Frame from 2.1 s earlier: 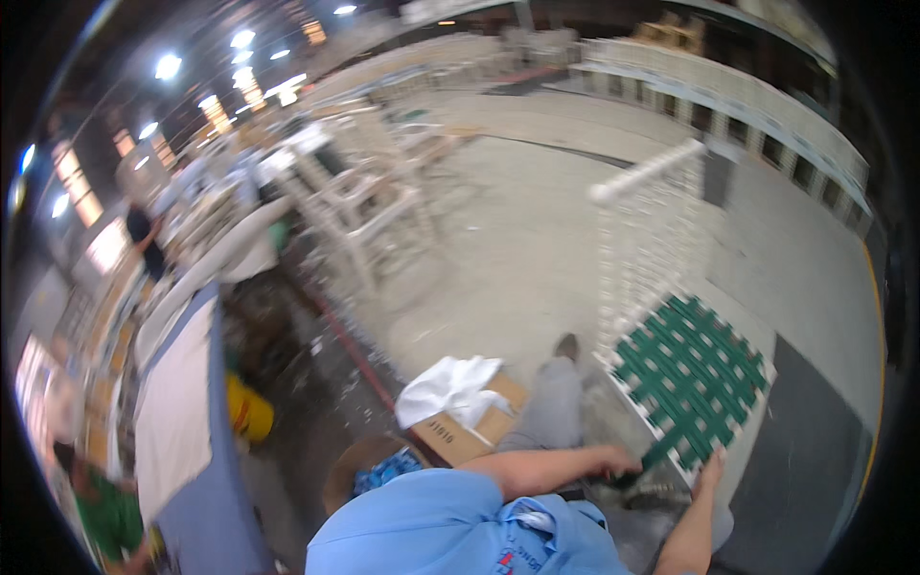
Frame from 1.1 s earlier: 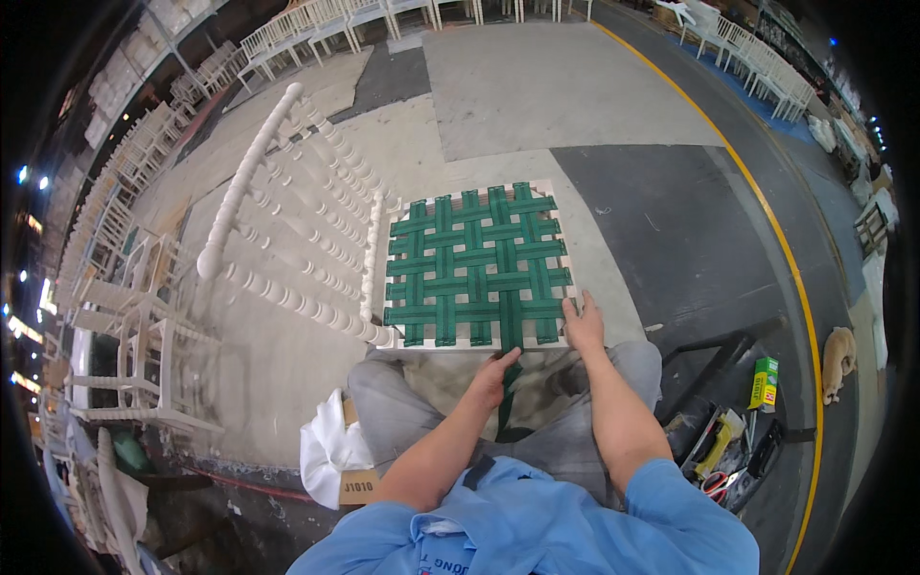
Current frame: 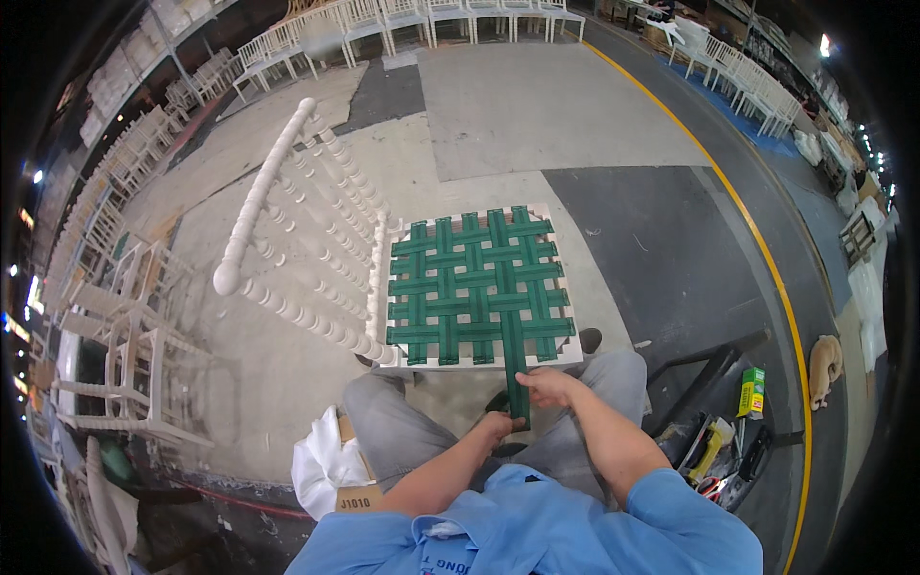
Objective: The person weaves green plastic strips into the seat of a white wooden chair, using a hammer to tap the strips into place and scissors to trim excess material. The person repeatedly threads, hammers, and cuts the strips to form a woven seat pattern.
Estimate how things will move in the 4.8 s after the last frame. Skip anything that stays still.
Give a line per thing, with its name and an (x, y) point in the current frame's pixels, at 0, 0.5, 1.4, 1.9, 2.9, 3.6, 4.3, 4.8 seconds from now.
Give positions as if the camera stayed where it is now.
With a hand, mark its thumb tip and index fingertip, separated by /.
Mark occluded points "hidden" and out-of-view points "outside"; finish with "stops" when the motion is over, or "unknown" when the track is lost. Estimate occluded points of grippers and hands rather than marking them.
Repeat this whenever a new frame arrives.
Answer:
green webbing strap: (517, 395) (521, 398) hidden hidden (509, 436) (508, 399) (515, 390) (529, 381)
yellow pneumatic staple gun: (707, 450) (707, 450) (707, 450) (707, 450) (707, 450) (707, 450) (731, 418) (546, 371)
left hand: (528, 418)/(520, 423) (525, 410)/(514, 413) (517, 348)/(536, 370) (519, 347)/(529, 364) (479, 370)/(498, 366) (487, 341)/(502, 340) stops
right hand: (514, 375)/(515, 386) (508, 394)/(524, 395) (475, 377)/(480, 372) (513, 394)/(510, 388) (500, 401)/(504, 398) (571, 400)/(565, 402) (718, 419)/(729, 402) (526, 355)/(532, 361)

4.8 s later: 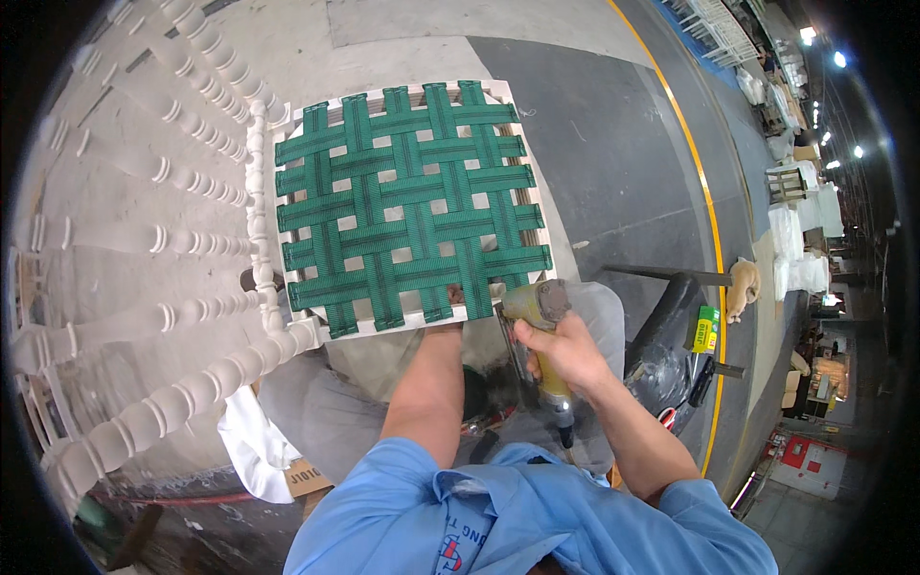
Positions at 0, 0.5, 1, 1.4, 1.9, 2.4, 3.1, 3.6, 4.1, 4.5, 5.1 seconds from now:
green webbing strap: (477, 309) (480, 306) (478, 301) (473, 325) (460, 317) (447, 308) (443, 317) (454, 350) (464, 341) (452, 354) (449, 343)
yellow pneumatic staple gun: (539, 338) (520, 342) (547, 341) (595, 360) (541, 344) (531, 336) (608, 352) (675, 385) stops
red and white handled scissors: (667, 418) (667, 418) (667, 418) (667, 418) (667, 418) (667, 418) hidden hidden (669, 419) (688, 421) (537, 332)
left hand: (424, 266)/(440, 255) (427, 266)/(442, 255) (429, 272)/(444, 262) (486, 352)/(483, 340) (474, 275)/(477, 262) (470, 252)/(475, 242) (462, 276)/(468, 255) (456, 368)/(442, 329) (461, 310)/(458, 295) (449, 321)/(447, 312) (445, 299)/(452, 299)
right hand: (516, 322)/(516, 320) (495, 330)/(500, 333) (528, 323)/(528, 321) (588, 330)/(580, 330) (520, 325)/(519, 322) (504, 320)/(508, 318) (593, 329)/(586, 323) (691, 364)/(676, 363) (653, 414)/(674, 411) (675, 409)/(687, 392) (532, 340)/(530, 297)

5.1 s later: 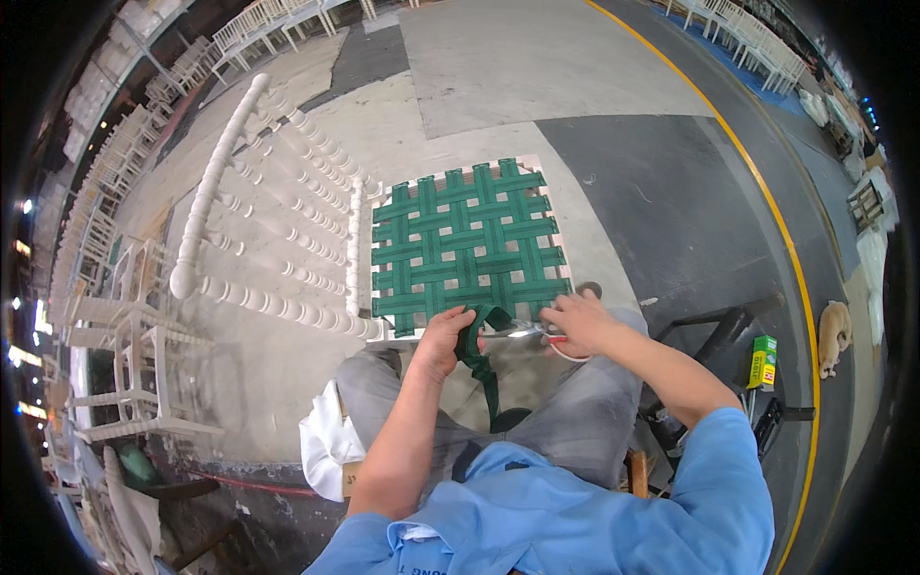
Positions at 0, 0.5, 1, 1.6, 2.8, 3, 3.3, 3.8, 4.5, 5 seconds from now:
white wooden chair with green woven seat: (428, 247) (428, 247) (428, 247) (428, 247) (428, 247) (428, 247) (428, 247) (428, 247) (421, 272) (425, 274)
green webbing strap: (474, 345) (486, 346) (483, 396) (433, 381) (398, 396) (387, 388) (422, 380) (427, 376) (526, 322) (526, 322)
red and white handled scissors: (538, 335) (538, 333) (720, 462) (749, 434) stops
left hand: (471, 309)/(479, 312) (491, 322)/(497, 321) (482, 378)/(483, 372) (405, 355)/(410, 322) (332, 360)/(344, 336) (292, 371)/(314, 354) (341, 346)/(345, 360) (395, 361)/(389, 353) (453, 343)/(443, 341) (432, 345)/(423, 348)
right hand: (550, 355)/(550, 319) (541, 344)/(537, 320) (709, 445)/(725, 454) (658, 313)/(668, 296) (450, 433)/(446, 430) (479, 416)/(482, 412) (485, 388)/(474, 377) (458, 390)/(458, 386) (550, 334)/(554, 331) (555, 329)/(557, 329)

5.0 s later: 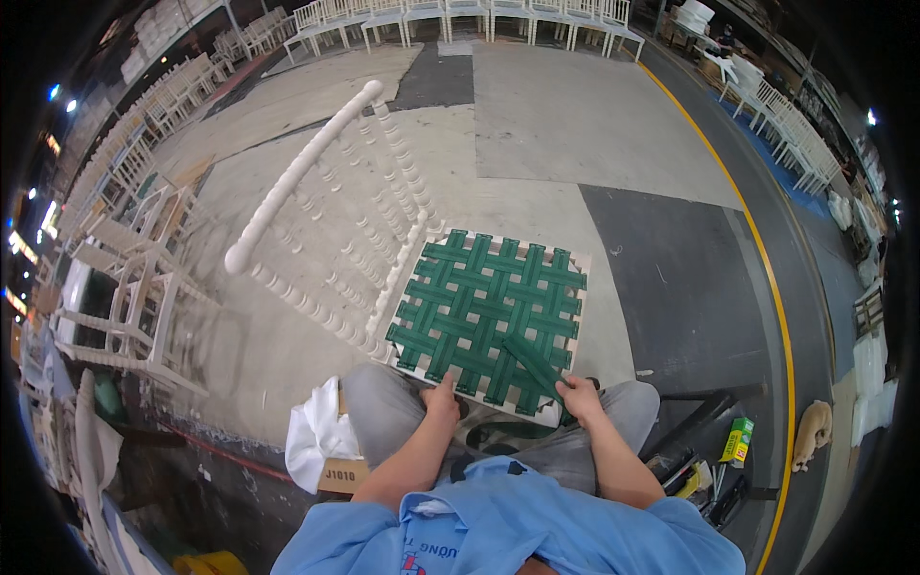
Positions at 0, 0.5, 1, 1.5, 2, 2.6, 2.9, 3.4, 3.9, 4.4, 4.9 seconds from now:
green webbing strap: (538, 368) (523, 379) (519, 359) (489, 317) (497, 314) (508, 340) (505, 341) (494, 318) (493, 322) (484, 301) (475, 293)
left hand: (451, 369)/(440, 370) (503, 331)/(511, 334) (493, 315)/(485, 307) (483, 311)/(479, 314) (486, 304)/(487, 312) (475, 287)/(476, 295) (471, 302)/(474, 304) (457, 280)/(461, 282) (459, 285)/(454, 275) (460, 299)/(456, 296) (452, 263)/(445, 252)
right hand: (562, 380)/(563, 380) (531, 383)/(529, 386) (536, 365)/(542, 346) (505, 299)/(490, 310) (505, 295)/(486, 305) (524, 354)/(521, 328) (488, 305)/(480, 295) (470, 274)/(469, 265) (473, 274)/(470, 268) (458, 255)/(459, 254) (447, 246)/(450, 242)

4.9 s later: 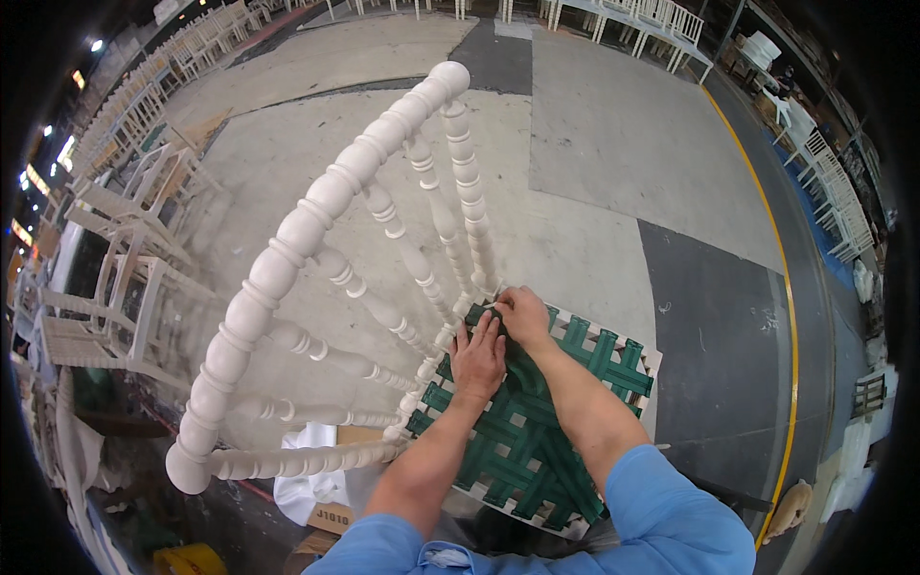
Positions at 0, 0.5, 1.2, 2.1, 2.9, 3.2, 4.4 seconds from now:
green webbing strap: (523, 377) (533, 416) (539, 425) (548, 410) (547, 420) (548, 413) (548, 430)
yellow pneumatic staple gun: hidden hidden outside (524, 318) (511, 332) (511, 328) (735, 526)
left hand: (503, 337)/(495, 317) (499, 338)/(488, 317) (503, 343)/(493, 312) (510, 342)/(499, 314) (503, 344)/(505, 335) (502, 339)/(503, 331) (486, 326)/(487, 320)
right hand: (498, 305)/(501, 300) (697, 411)/(694, 405) outside/(691, 572) (503, 292)/(511, 298) (490, 305)/(499, 312) (491, 303)/(501, 310) (743, 492)/(744, 486)

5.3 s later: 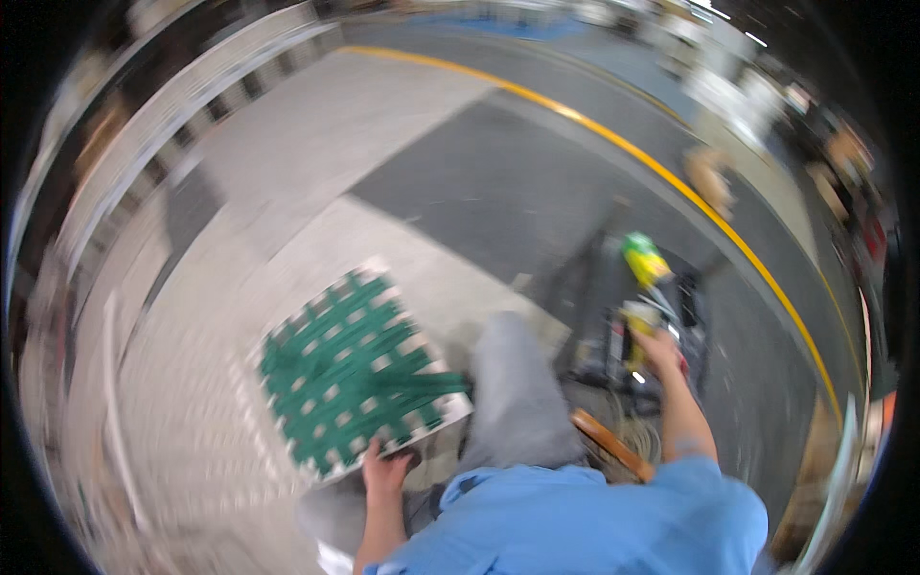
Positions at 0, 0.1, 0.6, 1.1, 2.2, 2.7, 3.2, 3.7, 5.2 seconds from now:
white wooden chair with green woven seat: (323, 381) (324, 387) (330, 394) (318, 400) (305, 401) stops
green webbing strap: (402, 382) (402, 382) (402, 382) (402, 382) (402, 382) (402, 382) (402, 382) (402, 382) (410, 405)
red and white handled scissors: (678, 352) (678, 352) (688, 355) (358, 349) (282, 341) (284, 346) (305, 325) (636, 346) hidden
left hand: (373, 435)/(386, 429) (379, 436)/(381, 430) (368, 445)/(347, 456) (377, 401)/(354, 391) (380, 402)/(357, 390) (378, 401)/(354, 389) (376, 400)/(353, 389) (330, 387)/(312, 380) (398, 414)/(415, 409)
right hand: (634, 334)/(646, 339) (658, 338)/(669, 335) (685, 354)/(687, 346) (401, 338)/(383, 323) (306, 335)/(305, 333) (309, 338)/(307, 339) (345, 313)/(341, 311) (636, 355)/(636, 350) (427, 419)/(439, 427)

